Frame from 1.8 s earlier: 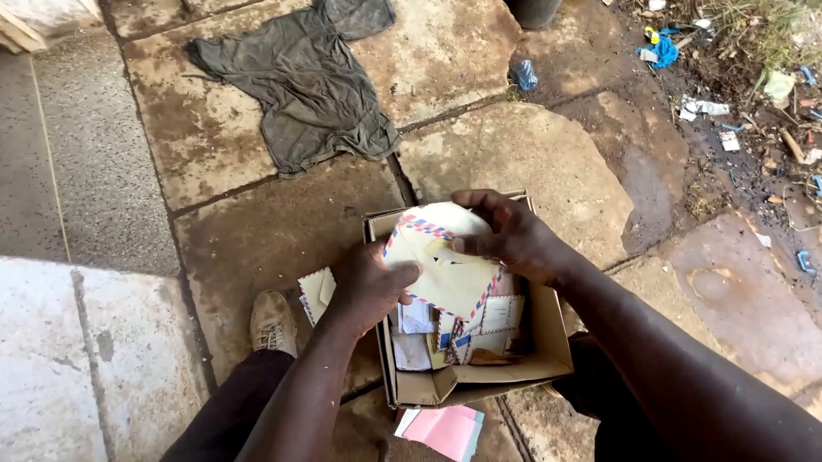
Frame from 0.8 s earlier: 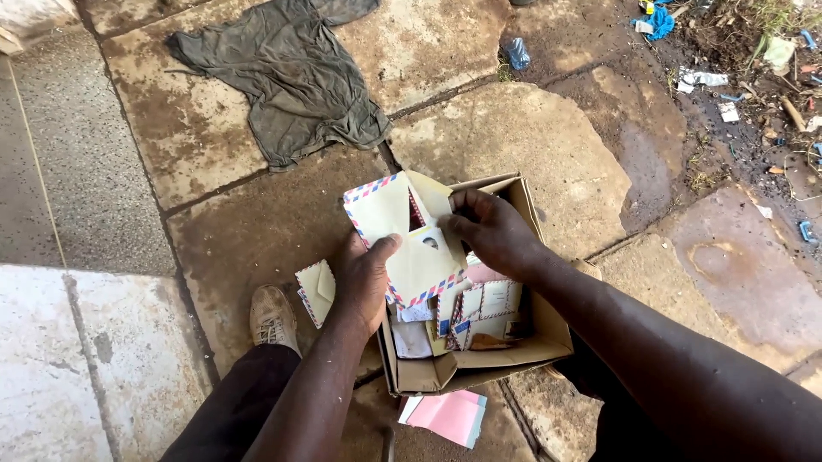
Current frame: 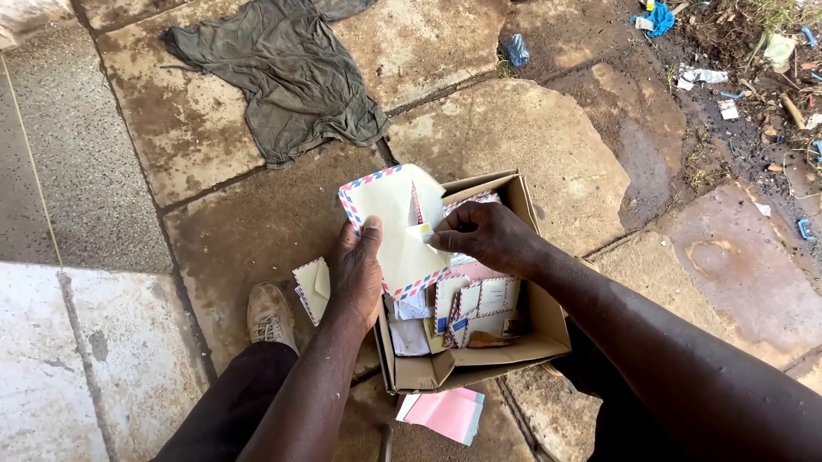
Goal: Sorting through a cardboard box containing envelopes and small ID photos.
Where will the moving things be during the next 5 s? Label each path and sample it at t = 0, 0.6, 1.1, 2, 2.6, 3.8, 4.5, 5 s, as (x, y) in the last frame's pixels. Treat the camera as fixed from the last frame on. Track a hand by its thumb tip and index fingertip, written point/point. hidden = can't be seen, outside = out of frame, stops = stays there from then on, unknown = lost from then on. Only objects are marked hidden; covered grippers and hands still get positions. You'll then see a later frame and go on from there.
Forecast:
airmail envelope with striped border: (396, 231) (400, 233) (398, 229) (407, 234) (497, 181) hidden hidden hidden
airmail envelope with striped border: hidden hidden hidden (362, 221) (406, 235) (407, 206) (388, 231) (396, 222)
airmail envelope with blue label: hidden hidden hidden hidden (354, 217) (409, 272) (340, 220) (333, 210)
yellow and white ID photo: (421, 235) (440, 225) (422, 235) hidden hidden hidden hidden hidden
left hand: (375, 211)/(380, 207) (376, 215)/(379, 209) (361, 221)/(368, 215) (409, 223)/(392, 214) (394, 222)/(377, 217) (400, 229)/(384, 211) (371, 218)/(354, 218) (381, 223)/(356, 214)
right hand: (431, 241)/(439, 235) (452, 221)/(457, 218) (435, 247)/(439, 243) (433, 233)/(436, 228) (509, 189)/(513, 195) (420, 223)/(448, 200) (399, 234)/(407, 215) (405, 231)/(412, 219)

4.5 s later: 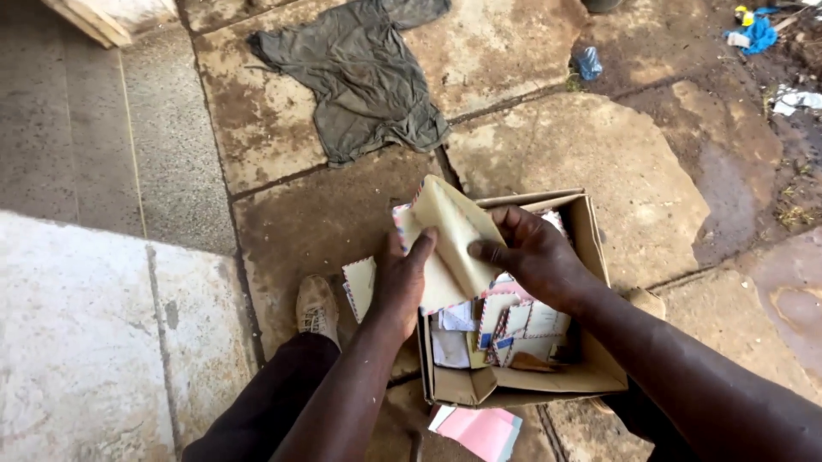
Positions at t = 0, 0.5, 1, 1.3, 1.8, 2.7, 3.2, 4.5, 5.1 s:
airmail envelope with striped border: (450, 240) (458, 233) (435, 239) (433, 247) (429, 250) (437, 245) (434, 247) (443, 262) (444, 261)
airmail envelope with blue label: (402, 225) (398, 214) (391, 213) (422, 197) (451, 219) (450, 208) (453, 207) (452, 210) (446, 208)
ID photo of person in dark suit: hidden hidden hidden hidden hidden hidden (433, 260) (447, 236) (457, 229)
left hand: (434, 225)/(415, 223) (445, 232)/(417, 220) (440, 230)/(412, 225) (434, 226)/(419, 226) (429, 232)/(431, 228) (426, 242)/(429, 217) (416, 237)/(428, 215) (437, 223)/(430, 228) (429, 218)/(428, 230)
right hand: (461, 244)/(470, 226) (467, 242)/(474, 231) (475, 240)/(474, 241) (459, 244)/(463, 238) (435, 282)/(416, 272) (430, 266)/(443, 258) (443, 262)/(445, 254) (467, 234)/(463, 229) (474, 242)/(468, 215)

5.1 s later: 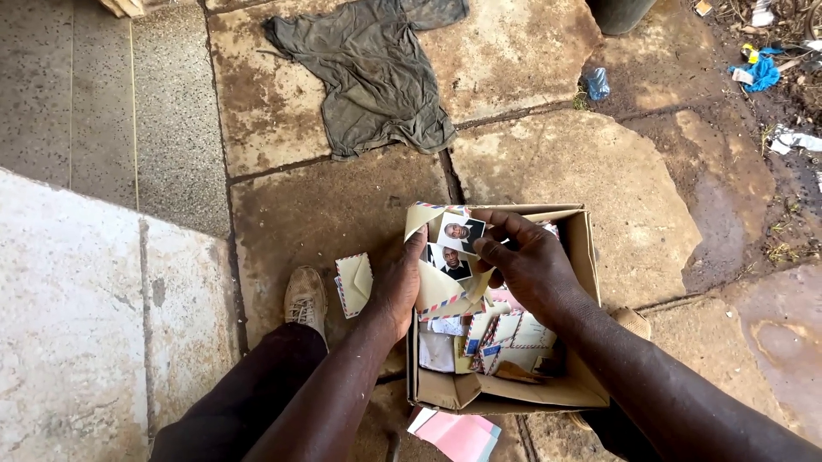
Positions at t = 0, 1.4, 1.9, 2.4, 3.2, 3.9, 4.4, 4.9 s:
airmail envelope with striped border: (446, 263) (434, 254) (428, 252) (431, 251) (471, 230) (463, 219) (423, 278) (320, 301)
airmail envelope with blue label: (452, 210) (445, 205) (437, 202) (438, 205) (413, 265) (426, 283) (365, 252) (378, 244)
ID photo of person in dark suit: (461, 232) (460, 228) (434, 249) hidden hidden hidden hidden hidden
left hand: (435, 218)/(432, 231) (420, 214)/(425, 238) (432, 217)/(422, 230) (430, 221)/(425, 228) (415, 216)/(408, 226) (433, 240)/(429, 240) (344, 211)/(350, 225) (349, 216)/(350, 220)
right hand: (477, 247)/(474, 220) (477, 239)/(484, 241) (451, 265)/(452, 267) (459, 245)/(467, 238) (507, 213)/(502, 212) (517, 183)/(484, 203) (413, 264)/(408, 252) (421, 215)/(409, 220)

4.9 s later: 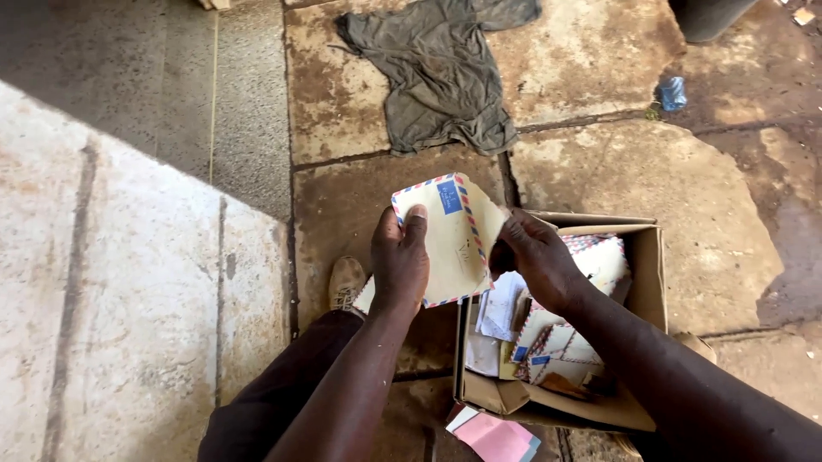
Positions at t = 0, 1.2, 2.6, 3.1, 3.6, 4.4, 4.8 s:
airmail envelope with blue label: (446, 240) (509, 241) (497, 248) (497, 250) (494, 248) (500, 237) (516, 246)
left hand: (419, 210)/(417, 215) (482, 216)/(462, 201) (488, 227)/(468, 224) (484, 225)/(464, 224) (490, 233)/(469, 224) (481, 223)/(455, 209) (495, 227)/(477, 219)
right hand: (494, 215)/(479, 219) (521, 239)/(544, 199) (494, 251)/(503, 258) (507, 253)/(507, 248) (497, 268)/(496, 258) (523, 244)/(519, 235) (548, 233)/(527, 227)

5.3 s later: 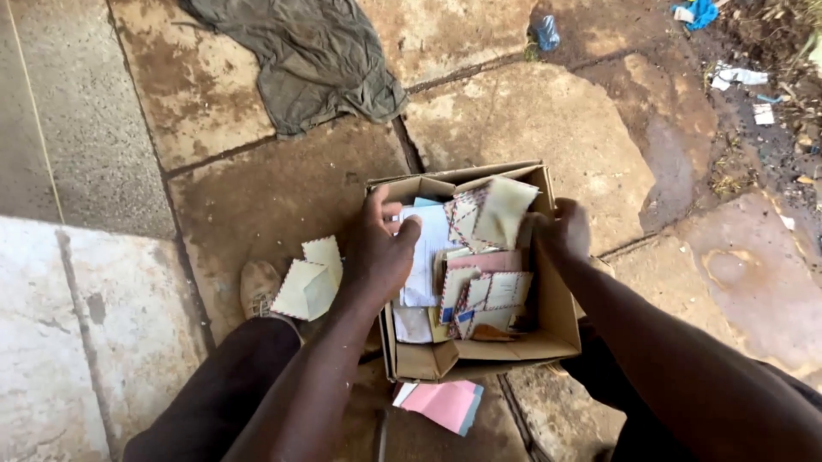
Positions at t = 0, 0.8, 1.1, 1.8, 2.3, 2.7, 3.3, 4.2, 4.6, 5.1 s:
airmail envelope with striped border: (456, 293) (433, 281) (453, 291) (468, 193) (449, 260) (439, 219) (434, 214) (423, 222) stops
ID photo with white background: hidden hidden hidden hidden hidden hidden hidden (432, 239) (444, 231) (445, 227)
left hand: (416, 221)/(382, 190) (410, 262)/(403, 229) (411, 281)/(423, 274) (485, 285)/(436, 197) (413, 268)/(425, 227) (438, 219)/(389, 206) (418, 218)/(406, 206) (419, 225)/(397, 201) stops
right hand: (524, 222)/(538, 215) (472, 245)/(470, 237) (489, 231)/(460, 243) (472, 197)/(474, 200) (467, 230)/(477, 172) (444, 246)/(447, 237) (477, 210)/(504, 193) (450, 240)/(446, 241) (463, 228)/(454, 219) (464, 224)/(453, 211)

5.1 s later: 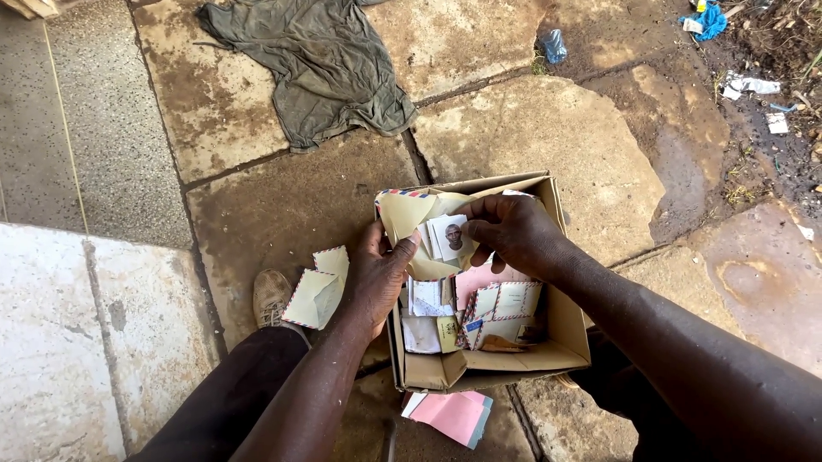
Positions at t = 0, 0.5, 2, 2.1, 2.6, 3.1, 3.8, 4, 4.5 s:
airmail envelope with striped border: (424, 232) (424, 232) (416, 227) (412, 236) (461, 230) (461, 230) (461, 230) (461, 230) hidden
airmail envelope with striped border: (506, 300) (506, 300) (506, 300) (506, 300) (506, 300) (495, 309) (497, 306) (485, 324) (434, 238)
left hand: (424, 229)/(401, 213) (421, 229)/(398, 215) (411, 216)/(399, 215) (417, 221)/(399, 226) (429, 249)/(398, 223) (438, 284)/(431, 254) (451, 293)/(455, 259) (471, 297)/(472, 256) (426, 256)/(426, 228)
right hand: (468, 232)/(458, 220) (474, 230)/(468, 218) (460, 210)/(458, 218) (449, 221)/(446, 226) (520, 239)/(535, 234) (530, 299)/(523, 290) (504, 283)/(504, 276) (516, 261)/(501, 239) (475, 202)/(473, 190)

